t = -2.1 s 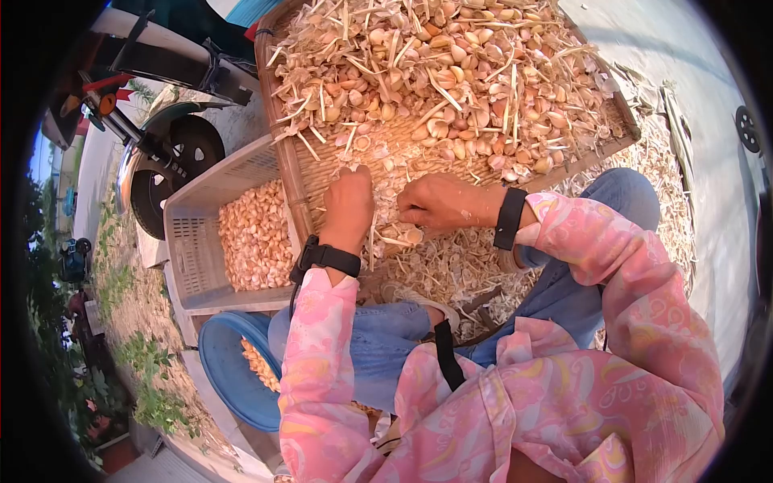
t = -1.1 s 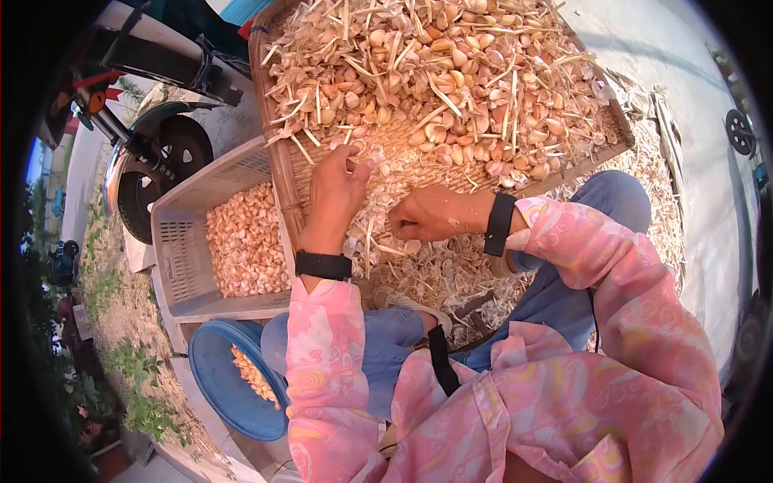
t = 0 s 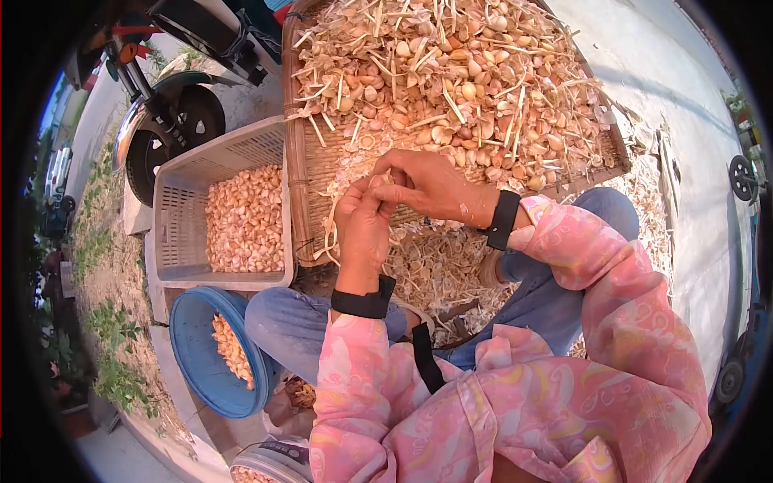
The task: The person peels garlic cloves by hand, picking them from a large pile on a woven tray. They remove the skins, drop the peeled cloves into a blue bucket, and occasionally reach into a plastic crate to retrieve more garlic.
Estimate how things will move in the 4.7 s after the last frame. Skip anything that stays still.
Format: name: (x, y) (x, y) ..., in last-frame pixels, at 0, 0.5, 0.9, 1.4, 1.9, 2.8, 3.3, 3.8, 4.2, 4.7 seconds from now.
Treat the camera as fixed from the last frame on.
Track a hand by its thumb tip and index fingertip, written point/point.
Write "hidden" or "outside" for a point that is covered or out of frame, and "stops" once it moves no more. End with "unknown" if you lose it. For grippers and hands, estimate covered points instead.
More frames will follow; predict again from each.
pale yellow garlic clove: (386, 178) (370, 201) hidden hidden hidden hidden hidden hidden hidden hidden
pinkish garlic clove: hidden hidden hidden (380, 177) (367, 188) hidden hidden (284, 306) (324, 271) (344, 255)
tan garlic clove: hidden hidden hidden hidden hidden hidden (388, 167) (379, 176) (358, 211) (338, 228)
left hand: (372, 180)/(377, 175) (354, 197)/(372, 190) (220, 350)/(213, 348) (371, 172)/(374, 176) (351, 177)/(371, 178) outside outside (252, 294)/(295, 291) (359, 209)/(364, 204) (319, 221)/(342, 210)
right hand: (380, 193)/(385, 177) (397, 178)/(411, 189) (383, 125)/(378, 115) (382, 184)/(381, 173) (392, 178)/(393, 181) (394, 143)/(394, 134) (386, 179)/(389, 168) (377, 189)/(379, 179) (367, 224)/(366, 208) (362, 230)/(353, 215)

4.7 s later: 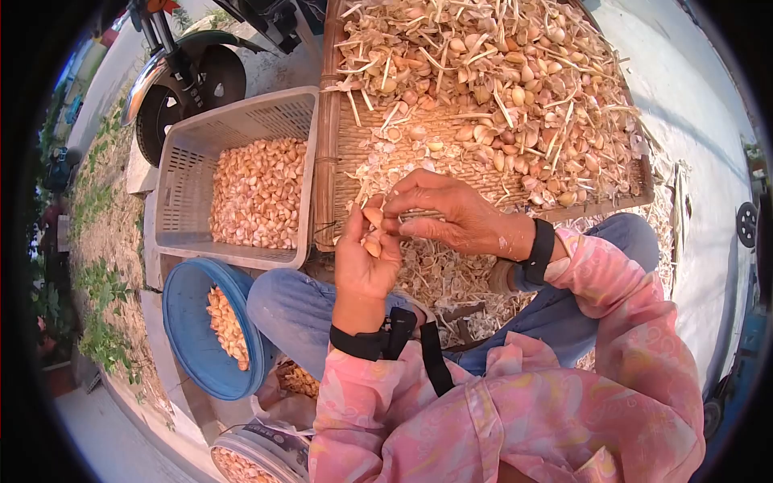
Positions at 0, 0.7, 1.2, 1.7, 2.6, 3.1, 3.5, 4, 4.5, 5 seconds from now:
white-skinned garlic clove: hidden (419, 133) (427, 161) (421, 172) (397, 182) (403, 168) (407, 160) hidden hidden hidden
left hand: (349, 206)/(376, 198) (422, 135)/(417, 127) (441, 173)/(428, 151) (432, 174)/(421, 165) (376, 178)/(400, 176) (436, 147)/(439, 132) (405, 162)/(409, 148) (211, 305)/(212, 293) (233, 334)/(231, 327) (344, 266)/(347, 257)
right hand: (405, 224)/(396, 206) (457, 139)/(453, 131) (440, 150)/(432, 170) (435, 155)/(435, 165) (436, 186)/(448, 195) (432, 235)/(446, 229) (455, 159)/(457, 158) (424, 108)/(418, 91) (433, 134)/(425, 124) (424, 132)/(417, 128)

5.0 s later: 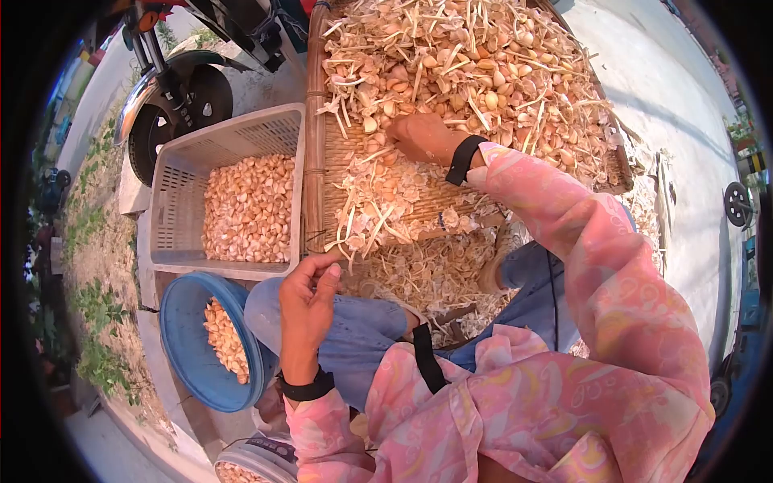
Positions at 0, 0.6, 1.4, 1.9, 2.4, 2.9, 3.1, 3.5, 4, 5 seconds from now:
large cream garlic clove: (370, 124) (370, 124) (373, 135) (374, 141) (400, 154) (405, 175) (412, 188) (288, 268) hidden hidden
left hand: (336, 267)/(338, 259) (367, 218)/(383, 213) (289, 398)/(298, 398) (287, 343)/(297, 337) (397, 154)/(399, 149) (408, 174)/(404, 173) (421, 189)/(414, 186) (278, 265)/(286, 255) (238, 361)/(233, 355) (235, 365)/(235, 354)
right hand: (404, 141)/(398, 137) (398, 147)/(397, 141) (370, 133)/(357, 123) (381, 150)/(377, 133) (414, 159)/(405, 145) (426, 187)/(432, 177) (427, 196)/(432, 184) (457, 268)/(455, 272) (430, 264)/(423, 261) (420, 267)/(424, 262)

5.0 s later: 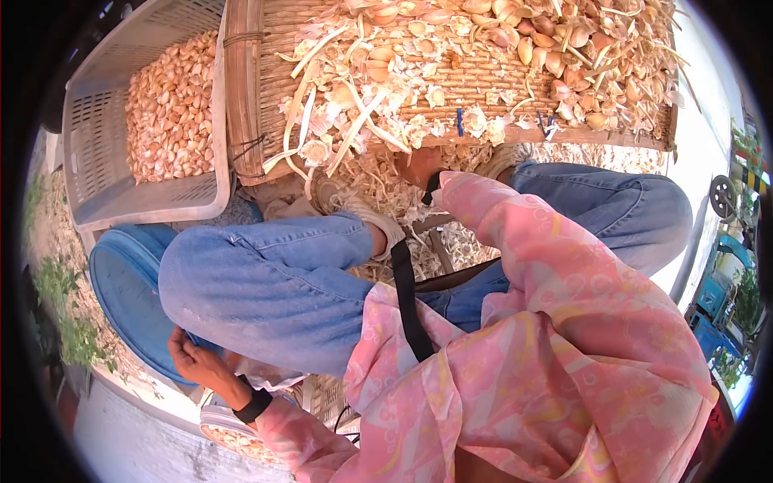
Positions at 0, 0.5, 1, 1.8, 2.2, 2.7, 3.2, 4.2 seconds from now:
dry garlic stem piece: hidden hidden hidden (385, 209) (450, 271) (545, 110) hidden hidden
right hand: (399, 164)/(404, 157) (401, 173)/(393, 162) (394, 173)/(397, 162) (391, 209)/(385, 206) (458, 301)/(439, 272) (557, 125)/(525, 107) (482, 126)/(479, 104) (450, 78)/(439, 41)

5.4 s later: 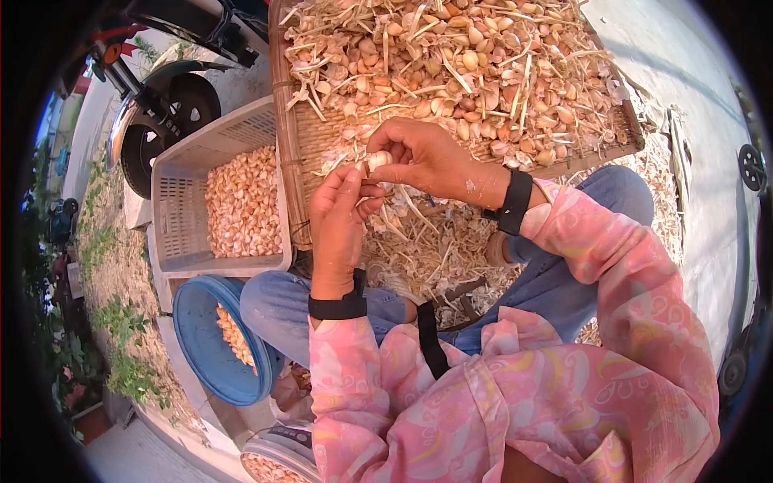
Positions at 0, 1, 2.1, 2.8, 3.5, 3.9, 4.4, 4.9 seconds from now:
orange and white garlic clove: (377, 162) (387, 264) hidden hidden (359, 217) hidden hidden hidden
small tan garlic clove: hidden (389, 163) (374, 202) (374, 204) (373, 184) (384, 216) (325, 222) hidden
left hand: (354, 170)/(366, 170) (361, 237)/(400, 237) outside (379, 203)/(379, 208) (346, 211)/(362, 199) outside outside (176, 264)/(176, 247)
right hand: (379, 174)/(374, 151) (388, 172)/(382, 162) (374, 213)/(370, 200) (380, 215)/(363, 197) (375, 196)/(362, 180) (386, 224)/(378, 215) (334, 225)/(315, 214) (297, 169)/(281, 160)

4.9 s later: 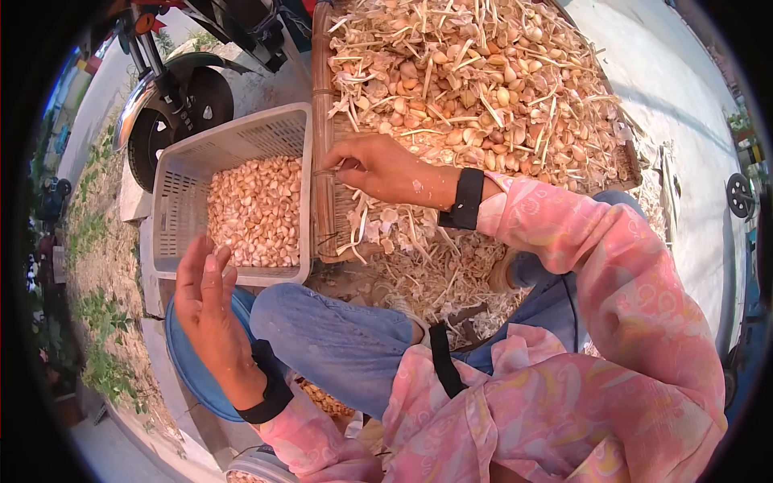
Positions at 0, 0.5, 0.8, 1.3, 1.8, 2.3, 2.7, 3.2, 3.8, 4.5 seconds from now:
orange-brown garlic clove: hidden (397, 166) (421, 208) (250, 204) hidden hidden hidden hidden hidden hidden
slim pale garlic clove: hidden hidden hidden hidden hidden hidden (393, 161) (419, 175) (248, 194) hidden
left hand: (205, 256)/(202, 238) (397, 170)/(393, 165) (403, 194)/(418, 193) (257, 183)/(251, 177) (414, 157)/(431, 162) (251, 176)/(246, 169) (406, 156)/(404, 152) (415, 180)/(418, 160) (261, 191)/(241, 182) (408, 167)/(411, 159)
right hand: (345, 177)/(329, 165) (407, 174)/(396, 160) (427, 213)/(415, 195) (435, 150)/(431, 142) (436, 152)/(425, 150) (382, 143)/(376, 133) (398, 156)/(401, 155) (428, 168)/(431, 179) (392, 127)/(380, 119) (420, 171)/(409, 162)

